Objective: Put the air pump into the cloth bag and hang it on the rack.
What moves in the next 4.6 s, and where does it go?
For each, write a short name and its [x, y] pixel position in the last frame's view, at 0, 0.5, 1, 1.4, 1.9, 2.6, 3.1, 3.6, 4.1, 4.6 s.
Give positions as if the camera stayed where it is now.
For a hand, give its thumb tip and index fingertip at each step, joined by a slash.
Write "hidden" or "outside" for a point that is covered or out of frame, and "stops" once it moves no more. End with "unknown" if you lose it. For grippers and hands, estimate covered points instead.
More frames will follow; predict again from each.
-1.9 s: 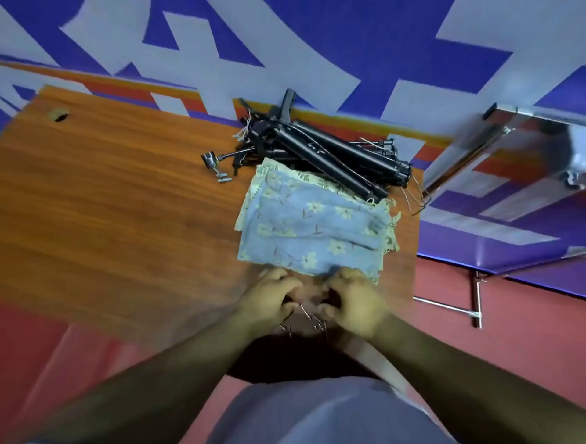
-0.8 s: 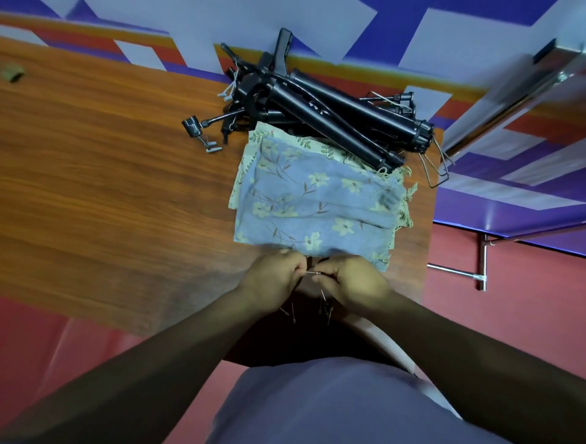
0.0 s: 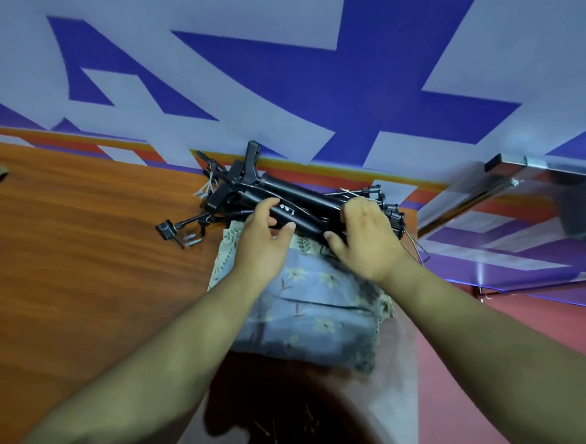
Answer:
black air pump: [322, 203] [321, 200] [343, 196] [359, 167] [389, 246] outside outside outside outside outside
blue floral drawstring bag: [307, 307] [307, 307] [307, 307] [307, 307] [299, 307] [483, 402] outside outside outside outside
left hand: [290, 221]/[277, 197] [295, 227]/[271, 195] [304, 227]/[295, 192] [284, 196]/[269, 174] [321, 318]/[326, 304] [569, 341]/[572, 355] outside outside outside outside
right hand: [331, 234]/[349, 224] [331, 216]/[346, 208] [349, 211]/[370, 205] [370, 197]/[392, 185] [399, 280]/[435, 287] outside outside outside outside outside

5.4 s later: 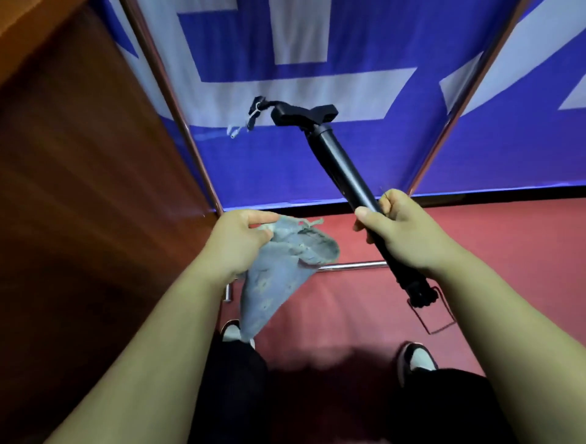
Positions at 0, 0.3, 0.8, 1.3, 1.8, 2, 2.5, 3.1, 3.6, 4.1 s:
black air pump: [362, 200] [369, 215] [373, 227] [363, 246] [356, 248] [349, 257] [342, 285] [343, 270] [317, 237] [315, 241]
blue floral drawstring bag: [279, 265] [279, 262] [255, 263] [276, 254] [278, 256] [279, 260] [296, 293] [288, 267] [288, 296] [301, 300]
metal inflation needle: [409, 197] [386, 206] [393, 216] [379, 232] [371, 235] [361, 245] [344, 255] [350, 232] [353, 188] [390, 161]
left hand: [269, 230]/[276, 218] [252, 256]/[251, 225] [246, 241]/[235, 218] [261, 240]/[263, 211] [267, 251]/[270, 215] [266, 250]/[270, 216] [299, 247]/[313, 240] [328, 284]/[350, 259] [312, 256]/[324, 236] [318, 258]/[322, 229]
right hand: [356, 211]/[384, 213] [366, 224]/[397, 227] [377, 240]/[412, 234] [362, 251]/[391, 251] [353, 252]/[380, 253] [348, 266]/[376, 259] [357, 297]/[358, 266] [362, 286]/[366, 251] [362, 213]/[372, 201] [364, 190]/[388, 181]

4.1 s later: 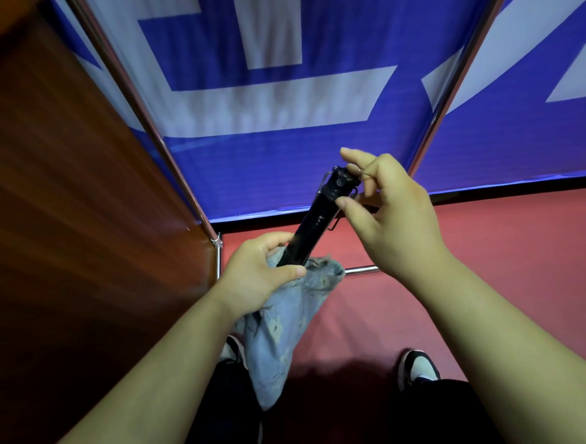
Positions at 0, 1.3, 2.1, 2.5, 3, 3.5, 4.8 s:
black air pump: [295, 256] [274, 227] [293, 240] [297, 241] [278, 241] [274, 238] [283, 244]
blue floral drawstring bag: [279, 325] [293, 289] [294, 319] [287, 318] [294, 310] [297, 314] [296, 331]
metal inflation needle: [368, 167] [317, 234] hidden hidden hidden hidden hidden
left hand: [302, 273]/[305, 241] [278, 227]/[255, 170] [293, 247]/[287, 184] [304, 243]/[271, 173] [280, 223]/[266, 176] [270, 219]/[255, 171] [286, 221]/[274, 180]
right hand: [343, 199]/[366, 190] [325, 233]/[322, 247] [326, 197]/[329, 144] [321, 202]/[323, 176] [322, 243]/[314, 216] [326, 240]/[319, 220] [304, 242]/[297, 221]

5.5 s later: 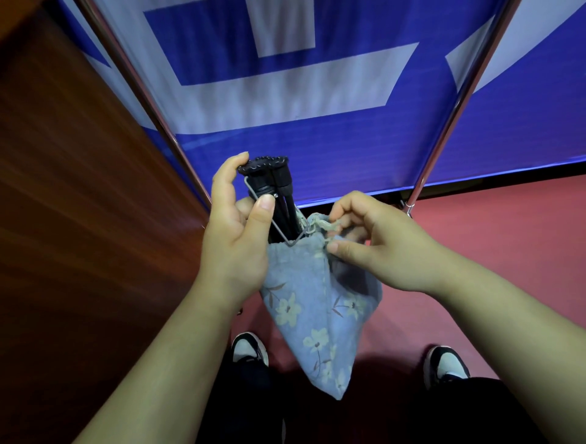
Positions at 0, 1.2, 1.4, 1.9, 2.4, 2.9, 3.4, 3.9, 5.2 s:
black air pump: [281, 224] [287, 232] [287, 235] [290, 238] [291, 240] [294, 240] [291, 241] [305, 250] [305, 202]
blue floral drawstring bag: [319, 307] [318, 323] [322, 329] [317, 329] [318, 330] [324, 339] [317, 326] [331, 335] [348, 247]
left hand: [268, 199]/[252, 159] [267, 202]/[266, 160] [274, 199]/[271, 152] [281, 203]/[281, 153] [282, 204]/[284, 159] [278, 204]/[283, 163] [277, 218]/[282, 182] [302, 218]/[298, 178] [322, 230]/[270, 137]
right hand: [328, 249]/[332, 228] [330, 238]/[342, 217] [327, 230]/[340, 209] [326, 248]/[332, 227] [334, 230]/[343, 217] [327, 277]/[331, 256] [340, 268]/[332, 253] [349, 268]/[345, 258] [355, 208]/[353, 197]

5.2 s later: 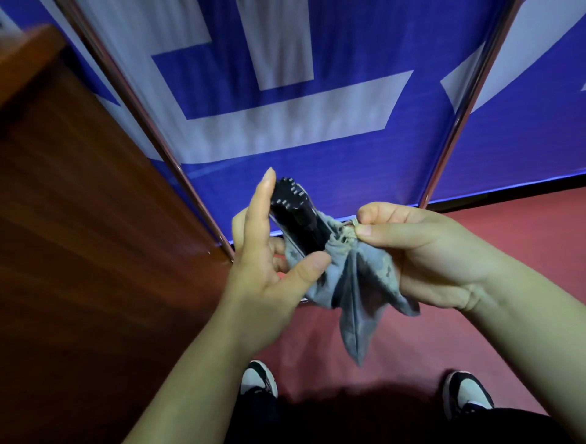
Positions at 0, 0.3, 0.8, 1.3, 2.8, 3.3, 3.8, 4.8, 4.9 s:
black air pump: [309, 233] [321, 223] [320, 223] [319, 234] [292, 165] hidden hidden hidden hidden
blue floral drawstring bag: [355, 279] [359, 298] [355, 303] [352, 298] [358, 297] outside [493, 335] [256, 215] [244, 198]
left hand: [328, 261]/[273, 171] [341, 271]/[317, 204] [332, 261]/[332, 255] [316, 251]/[318, 260] unknown
right hand: [361, 240]/[358, 226] [345, 248]/[358, 232] [340, 252]/[342, 242] [357, 235]/[354, 233] [380, 159]/[421, 106] unknown

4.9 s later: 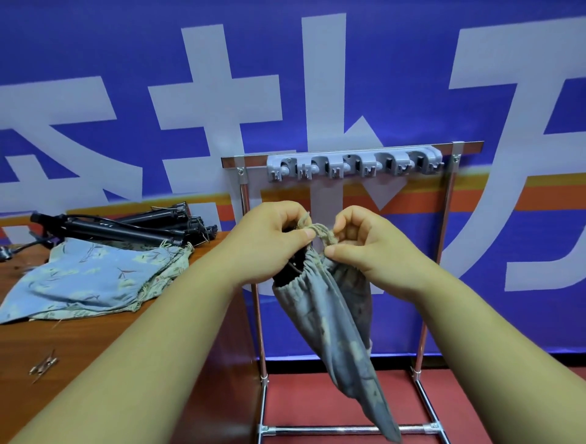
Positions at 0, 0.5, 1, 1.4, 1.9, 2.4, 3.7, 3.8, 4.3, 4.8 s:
black air pump: [291, 271] [264, 225] [250, 190] [253, 203] [260, 193] stops
blue floral drawstring bag: [331, 320] [309, 274] [278, 229] [282, 237] [293, 231] stops
metal inflation needle: hidden hidden hidden hidden hidden hidden [53, 366] [58, 364] [76, 321] [109, 274]
left hand: [311, 230]/[306, 239] [279, 190]/[277, 196] [261, 163]/[258, 170] [264, 183]/[265, 187] [199, 212]/[200, 206] [49, 332]/[52, 324] [26, 369]/[36, 356] [26, 366]/[36, 355] [69, 319]/[74, 321] [97, 269]/[99, 272]
right hand: [325, 251]/[334, 235] [299, 198]/[293, 190] [278, 169]/[274, 166] [283, 185]/[279, 177] [224, 215]/[225, 217] [91, 329]/[93, 328] [63, 362]/[53, 361] [67, 363]/[54, 359] [88, 319]/[90, 314] [110, 274]/[115, 282]

